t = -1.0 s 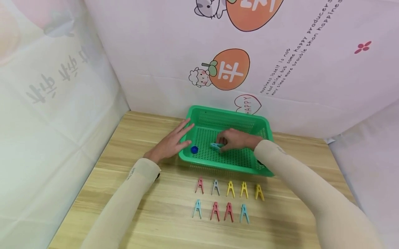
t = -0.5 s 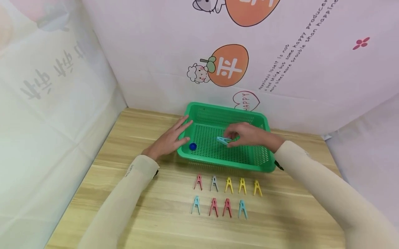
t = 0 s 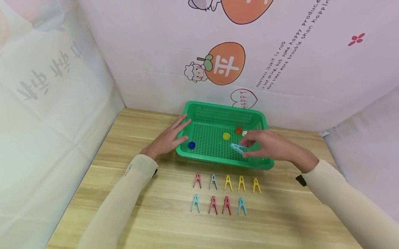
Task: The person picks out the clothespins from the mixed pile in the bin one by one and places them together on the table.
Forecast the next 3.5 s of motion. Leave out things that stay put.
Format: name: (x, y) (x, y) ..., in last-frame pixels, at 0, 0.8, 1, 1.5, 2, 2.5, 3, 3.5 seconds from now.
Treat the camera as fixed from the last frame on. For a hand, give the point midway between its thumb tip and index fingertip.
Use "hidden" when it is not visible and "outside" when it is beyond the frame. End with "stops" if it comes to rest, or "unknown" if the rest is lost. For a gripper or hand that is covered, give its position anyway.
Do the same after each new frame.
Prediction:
light blue clothespin: (238, 149) (254, 182) (257, 192) (258, 202) stops
right hand: (245, 153) (260, 189) (262, 198) (261, 208) (262, 212) stops

